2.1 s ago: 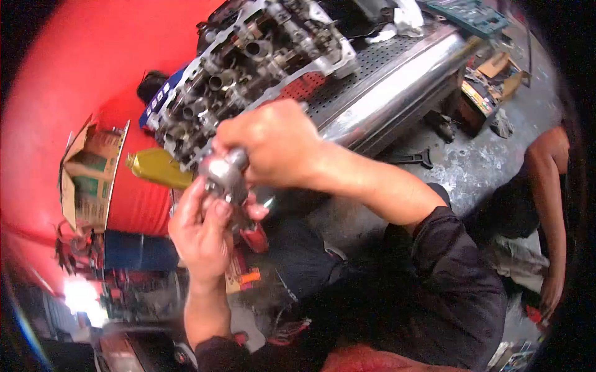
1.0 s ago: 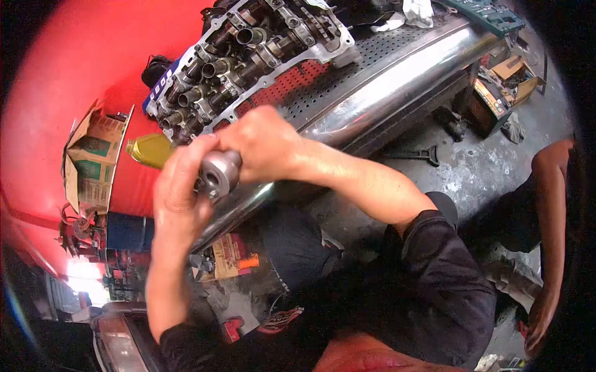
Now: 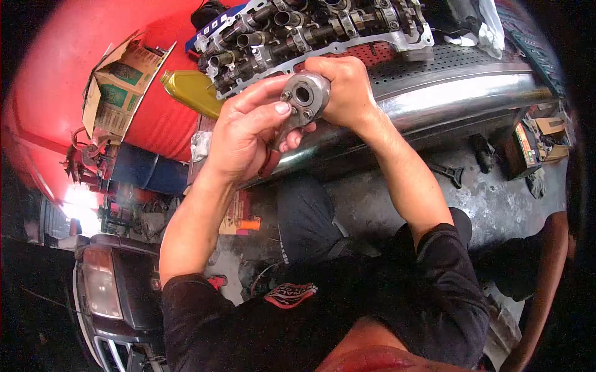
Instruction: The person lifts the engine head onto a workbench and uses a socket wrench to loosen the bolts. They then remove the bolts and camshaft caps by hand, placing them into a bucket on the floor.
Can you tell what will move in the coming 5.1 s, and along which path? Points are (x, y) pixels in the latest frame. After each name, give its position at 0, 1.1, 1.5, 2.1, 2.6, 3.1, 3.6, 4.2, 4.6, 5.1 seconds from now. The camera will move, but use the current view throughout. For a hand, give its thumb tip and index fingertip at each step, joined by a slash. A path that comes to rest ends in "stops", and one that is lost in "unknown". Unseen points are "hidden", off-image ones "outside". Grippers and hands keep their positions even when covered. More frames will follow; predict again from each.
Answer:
ratchet socket wrench with red handle and extension: (303, 102) (296, 123) (287, 99) (292, 83) (315, 61) (367, 28) (355, 14) (333, 22) outside outside
left hand: (286, 103)/(302, 80) (266, 130)/(300, 98) (312, 118)/(297, 69) (291, 97)/(311, 38) (328, 72)/(328, 37) (360, 14)/(399, 4) (370, 23)/(390, 6) (360, 44)/(348, 27) (339, 5)/outside outside
right hand: (297, 88)/(305, 80) (299, 125)/(294, 113) (296, 67)/(308, 63) (297, 87)/(298, 74) (320, 23)/(333, 24) outside/(377, 1) (350, 2)/(355, 1) (341, 9)/(339, 5) outside outside

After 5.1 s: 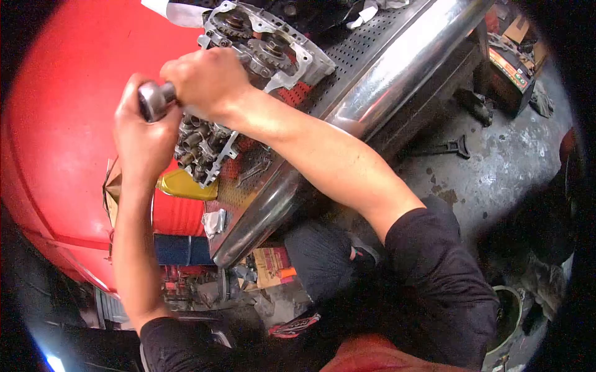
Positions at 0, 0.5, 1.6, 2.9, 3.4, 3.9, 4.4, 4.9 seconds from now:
ratchet socket wrench with red handle and extension: (155, 100) (175, 107) (146, 79) (128, 74) (138, 112) (154, 154) (163, 247) (190, 267)
left hand: (171, 101)/(161, 93) (168, 95)/(168, 79) (150, 78)/(139, 69) (135, 75)/(126, 59) unknown
right hand: (173, 81)/(179, 82) (175, 88)/(185, 81) (155, 72)/(162, 64) (147, 55)/(151, 50) unknown

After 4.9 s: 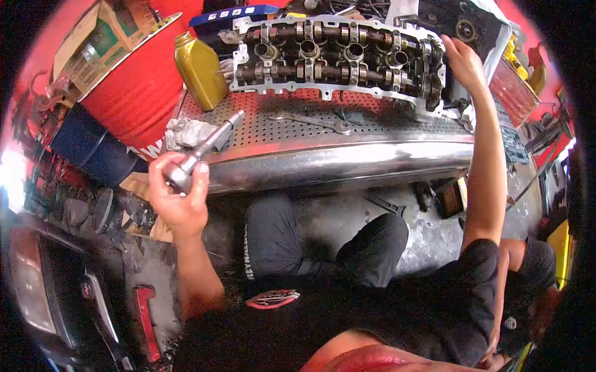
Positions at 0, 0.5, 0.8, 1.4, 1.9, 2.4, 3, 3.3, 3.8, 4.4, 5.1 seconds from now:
ratchet socket wrench with red handle and extension: (183, 174) (247, 139) (252, 127) (248, 130) (251, 134) stops
left hand: (202, 165)/(182, 158) (241, 140)/(247, 121) (251, 132)/(250, 112) (259, 128)/(247, 108) (248, 125)/(240, 112) (246, 125)/(238, 114) (245, 125)/(235, 118) stops
right hand: (442, 38)/(446, 47) (438, 40)/(445, 47) (449, 54)/(455, 66) (437, 37)/(442, 40) (439, 49)/(443, 50) (447, 58)/(447, 57) (426, 37)/(426, 32) (426, 37)/(427, 33) (444, 58)/(452, 70) (453, 59)/(460, 55) (438, 50)/(441, 39)

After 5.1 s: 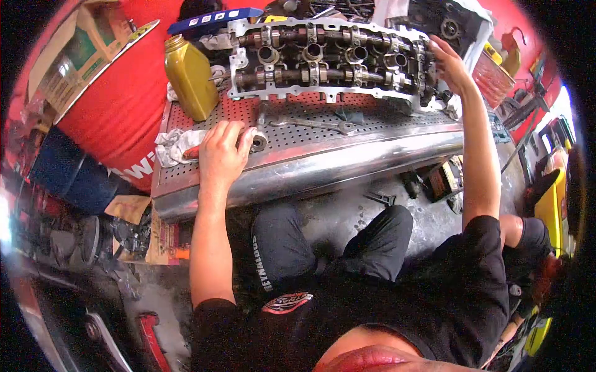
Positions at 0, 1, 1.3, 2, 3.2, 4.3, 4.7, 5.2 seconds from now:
left hand: (252, 132)/(242, 129) (427, 42)/(418, 32) (420, 44)/(413, 35) (428, 44)/(416, 38) (424, 46)/(415, 39) (430, 48)/(419, 39) (428, 58)/(417, 50) (430, 61)/(420, 52)
right hand: (429, 50)/(429, 38) (428, 63)/(428, 60) (430, 73)/(437, 72) (428, 82)/(432, 78) (424, 59)/(431, 59) (424, 87)/(431, 83) (426, 80)/(433, 81) (423, 79)/(431, 78)

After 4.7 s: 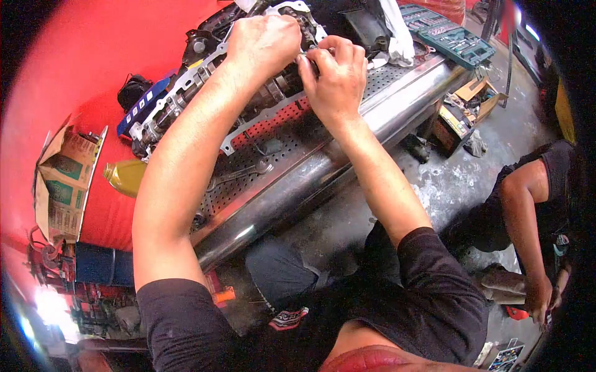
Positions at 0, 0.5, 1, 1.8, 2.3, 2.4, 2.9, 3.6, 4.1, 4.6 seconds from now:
left hand: (293, 30)/(278, 32) (295, 34)/(281, 32) (289, 37)/(276, 31) (298, 42)/(297, 34) (297, 44)/(295, 35) (300, 45)/(297, 36) (299, 25)/(289, 14) (290, 38)/(279, 34) (286, 35)/(277, 34) (307, 121)/(291, 119)
right hand: (304, 61)/(312, 56) (302, 62)/(308, 54) (303, 65)/(307, 50) (299, 62)/(303, 52) (302, 63)/(307, 52) (304, 62)/(309, 50) (305, 61)/(302, 56) (303, 64)/(301, 55) (307, 44)/(312, 37) (294, 10)/(307, 11)

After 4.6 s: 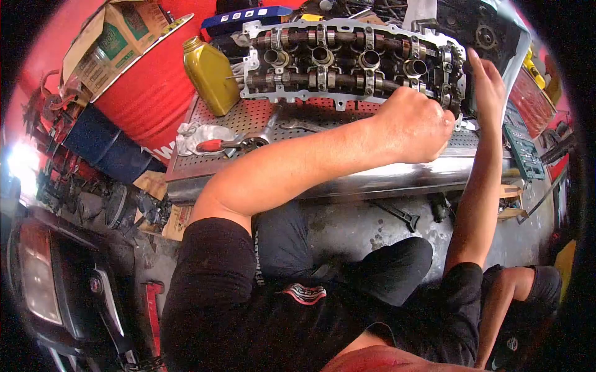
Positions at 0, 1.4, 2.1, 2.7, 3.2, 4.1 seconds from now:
left hand: (444, 137)/(430, 126) (456, 54)/(447, 40) (451, 43)/(434, 29) (456, 44)/(455, 36) (445, 37)/(443, 29) (452, 41)/(450, 31)
right hand: (465, 56)/(467, 61) (448, 109)/(457, 113) (443, 120)/(447, 124) (433, 113)/(438, 115) (435, 117)/(442, 119) (438, 116)/(443, 118)

